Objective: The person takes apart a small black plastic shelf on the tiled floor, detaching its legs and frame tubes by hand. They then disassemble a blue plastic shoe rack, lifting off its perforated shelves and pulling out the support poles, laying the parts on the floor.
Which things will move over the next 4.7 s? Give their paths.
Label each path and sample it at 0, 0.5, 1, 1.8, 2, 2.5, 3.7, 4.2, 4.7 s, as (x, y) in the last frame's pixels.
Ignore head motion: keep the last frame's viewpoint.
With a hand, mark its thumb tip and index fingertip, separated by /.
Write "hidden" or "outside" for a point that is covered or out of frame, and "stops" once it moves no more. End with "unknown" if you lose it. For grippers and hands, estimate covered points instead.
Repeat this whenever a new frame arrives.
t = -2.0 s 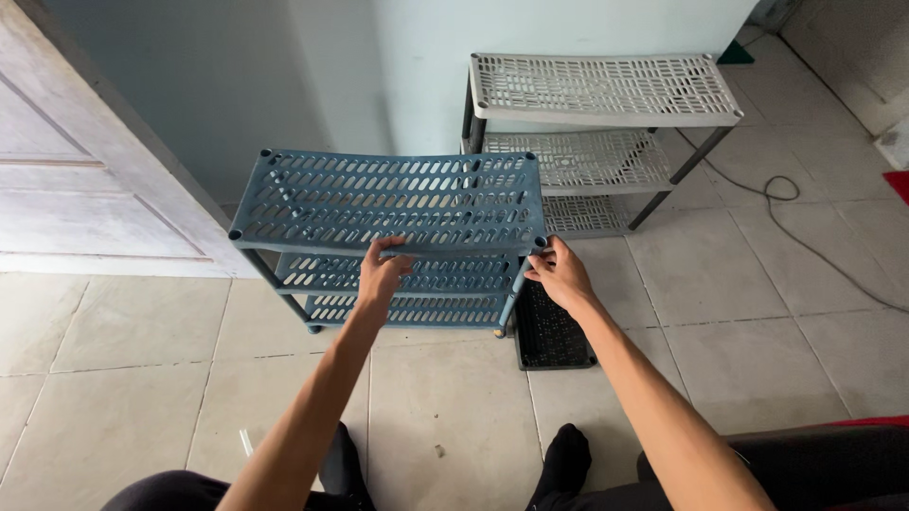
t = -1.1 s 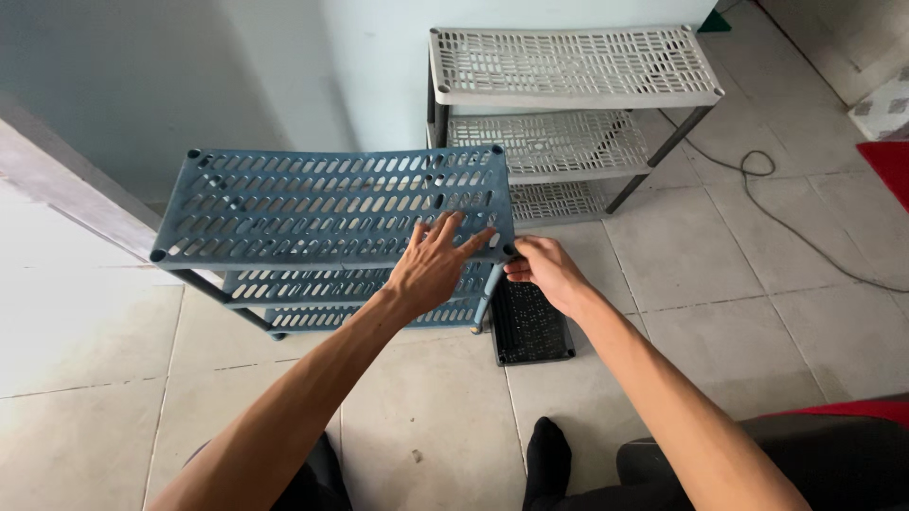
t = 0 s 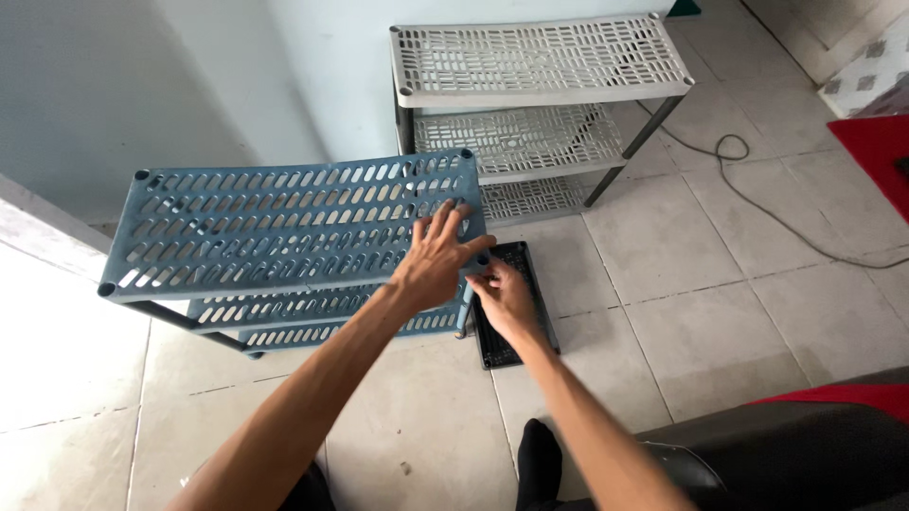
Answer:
left hand: (446, 265)/(493, 234) (430, 276)/(471, 224) (428, 268)/(467, 216) (398, 265)/(454, 218) (383, 268)/(442, 225) (374, 292)/(430, 242) (437, 160)/(427, 182) stops
right hand: (466, 275)/(470, 277) (496, 251)/(479, 260) (491, 253)/(478, 281) (501, 229)/(484, 234) (501, 234)/(489, 239) (501, 254)/(485, 263) (486, 176)/(464, 187) stops

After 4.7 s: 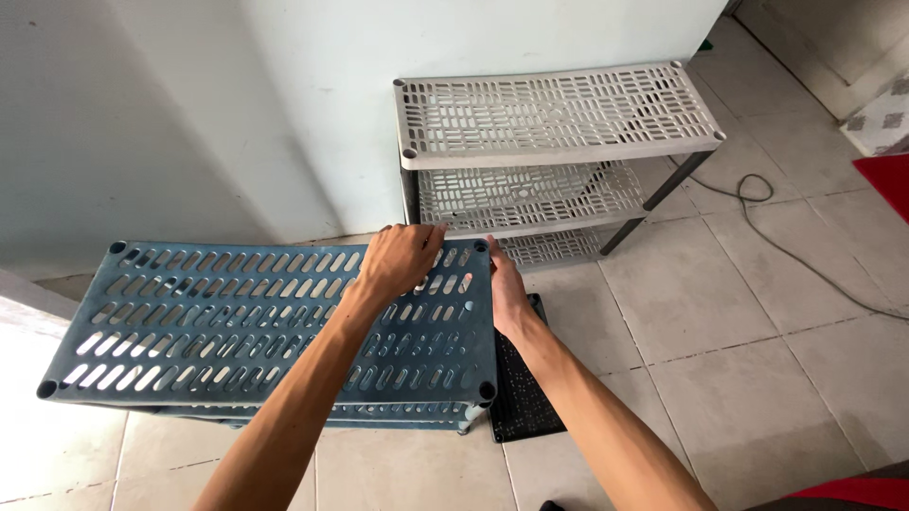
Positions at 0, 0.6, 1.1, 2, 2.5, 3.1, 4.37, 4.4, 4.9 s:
blue perforated shelf panel: (281, 321) (283, 318) (295, 313) (292, 308) (293, 305) (318, 285) (362, 274) (370, 274) (420, 272)
blue shoe rack frame: (315, 397) (316, 400) (322, 402) (317, 405) (317, 403) (335, 374) (371, 365) (376, 365) (415, 362)
left hand: (441, 227)/(428, 251) (425, 235)/(425, 238) (387, 341)/(378, 283) (330, 384)/(351, 322) (330, 380)/(350, 318) (352, 356)/(368, 308) (243, 367)/(208, 305) (249, 367)/(215, 304) (297, 366)/(257, 304)
right hand: (492, 235)/(473, 258) (505, 231)/(488, 241) (494, 309)/(494, 312) (475, 340)/(472, 348) (483, 337)/(472, 347) (507, 297)/(501, 312) (546, 289)/(544, 302) (553, 288)/(551, 302) (598, 290)/(591, 300)

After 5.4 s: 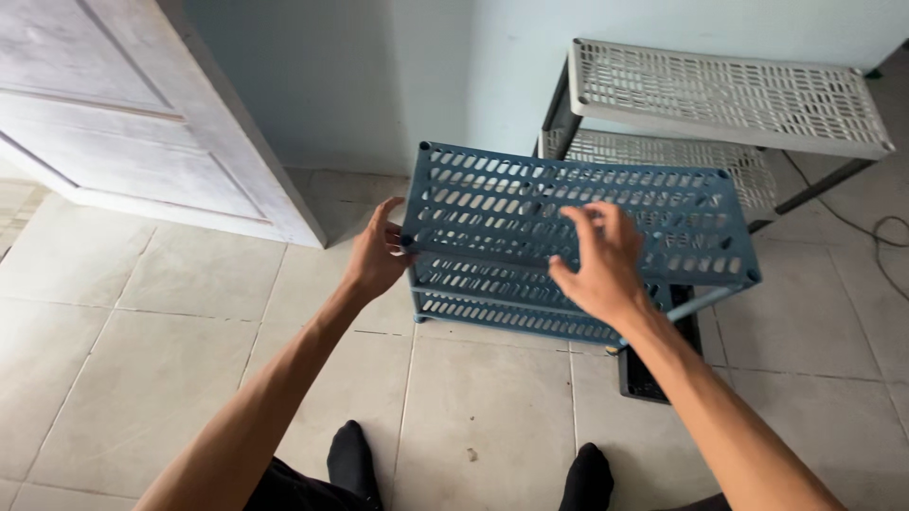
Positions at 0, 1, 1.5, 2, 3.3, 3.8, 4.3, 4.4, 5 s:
blue shoe rack frame: (540, 284) (531, 284) (529, 287) (537, 292) (535, 295) (535, 296) stops
left hand: (416, 255)/(400, 198) (408, 264)/(410, 261) (377, 250)/(396, 235) (407, 229)/(408, 224) (412, 226)/(419, 229) (410, 226)/(418, 230) (413, 229)/(419, 234) (415, 228)/(422, 235) (387, 312)/(393, 274)
right hand: (557, 261)/(569, 213) (449, 248)/(404, 216) (431, 277)/(426, 256) (392, 287)/(415, 260) (390, 262)/(392, 263) (382, 267)/(390, 277) (390, 270)/(391, 274) (390, 276)/(397, 284) (443, 327)/(441, 315)

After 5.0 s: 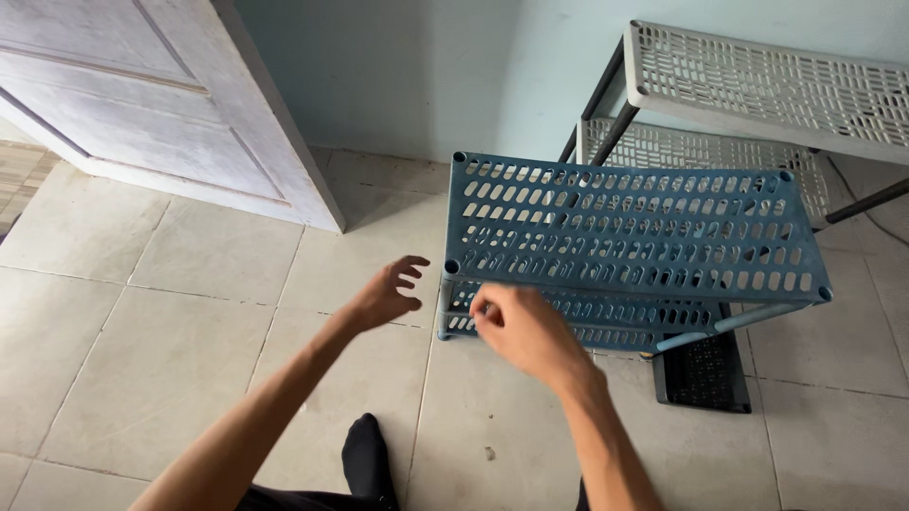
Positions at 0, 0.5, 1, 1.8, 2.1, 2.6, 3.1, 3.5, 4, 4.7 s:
blue shoe rack frame: (582, 305) (579, 300) (586, 306) (586, 299) (592, 303) (595, 318) (594, 313) (589, 305) (582, 297) (577, 288)
left hand: (420, 303)/(427, 264) (473, 274)/(465, 284) (471, 278)/(466, 292) (473, 276)/(463, 295) (477, 303)/(472, 298) (424, 258)/(425, 250) (423, 226)/(419, 205) (432, 201)/(453, 176) (459, 213)/(467, 206) (473, 218)/(464, 232)
right hand: (486, 325)/(483, 312) (494, 279)/(477, 210) (502, 275)/(488, 210) (510, 267)/(476, 212) (516, 278)/(481, 226) (514, 307)/(490, 242) (506, 225)/(509, 194) (485, 176)/(486, 161) (466, 184)/(479, 193) (470, 158)/(492, 165)

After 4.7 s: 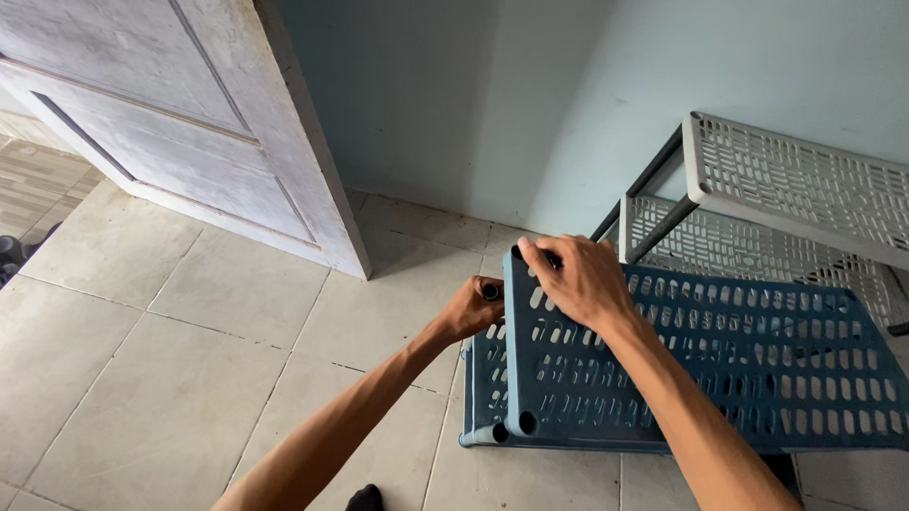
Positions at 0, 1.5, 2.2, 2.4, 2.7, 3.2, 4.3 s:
blue perforated shelf panel: (702, 359) (691, 366) (660, 357) (666, 365) (672, 380) (669, 377) (611, 357)
blue shoe rack frame: (625, 405) (663, 456) (643, 448) (647, 457) (650, 466) (651, 469) (635, 437)
left hand: (513, 302)/(502, 315) (559, 325)/(558, 275) (632, 316)/(620, 280) (635, 312)/(624, 279) (633, 318)/(632, 293) (618, 311)/(629, 295) (714, 293)/(697, 293)
right hand: (525, 250)/(542, 253) (692, 350)/(727, 326) (719, 422)/(810, 455) (733, 431)/(817, 456) (781, 438)/(847, 447) (772, 435)/(845, 437) (826, 331)/(869, 316)

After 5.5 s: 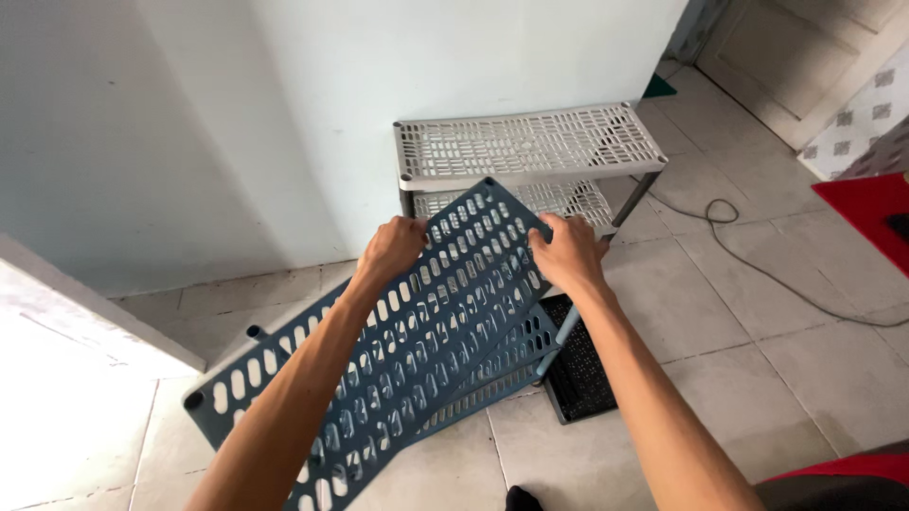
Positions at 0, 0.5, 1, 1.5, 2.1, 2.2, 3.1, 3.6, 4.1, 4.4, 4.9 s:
blue perforated shelf panel: (391, 355) (415, 346) (431, 335) (400, 333) (428, 302) (432, 299) (421, 292) (269, 313) (180, 375) (207, 399) (265, 422)
blue shoe rack frame: (433, 383) (433, 383) (433, 383) (433, 383) (437, 359) (434, 352) (453, 322) stops
left hand: (421, 221)/(423, 243) (376, 235)/(389, 259) (368, 306)/(374, 282) (334, 315)/(338, 287) (333, 400)/(325, 392) (331, 387)/(332, 379) (276, 326)/(282, 318) (186, 334)/(179, 303) (100, 402)/(88, 374) (136, 418)/(125, 395) (212, 431)/(207, 413)
right hand: (531, 234)/(544, 216) (487, 281)/(486, 273) (486, 285)/(483, 271) (447, 326)/(446, 296) (473, 306)/(474, 277) (474, 306)/(474, 280) (464, 303)/(467, 279) (329, 314)/(331, 282) (240, 354)/(251, 320) (253, 376)/(279, 339) (300, 394)/(310, 358)

